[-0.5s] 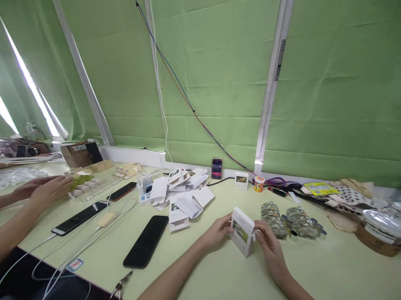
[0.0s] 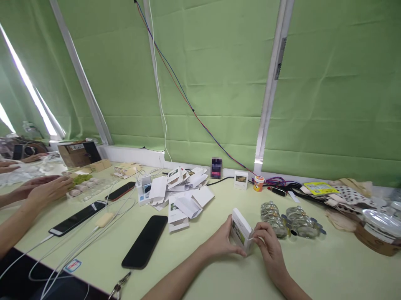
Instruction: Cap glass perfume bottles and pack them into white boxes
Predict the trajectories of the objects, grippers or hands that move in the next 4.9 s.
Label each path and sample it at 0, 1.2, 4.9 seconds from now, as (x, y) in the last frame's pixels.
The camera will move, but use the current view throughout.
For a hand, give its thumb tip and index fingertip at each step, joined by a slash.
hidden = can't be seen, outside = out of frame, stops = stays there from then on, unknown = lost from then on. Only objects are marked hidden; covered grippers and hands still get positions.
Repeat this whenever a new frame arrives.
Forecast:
white printed carton: (241, 232) (238, 242) (240, 231)
left hand: (247, 260)/(242, 218) (235, 229)/(234, 226) unknown
right hand: (256, 236)/(252, 241) (255, 233)/(249, 227) unknown

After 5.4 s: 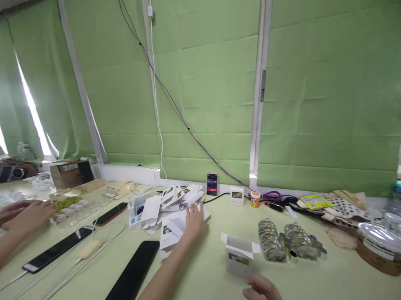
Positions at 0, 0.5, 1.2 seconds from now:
flat white folded box: (203, 213) (217, 188) (244, 198)
left hand: (207, 224)/(203, 201) (217, 202)/(209, 178) (249, 216)/(233, 179)

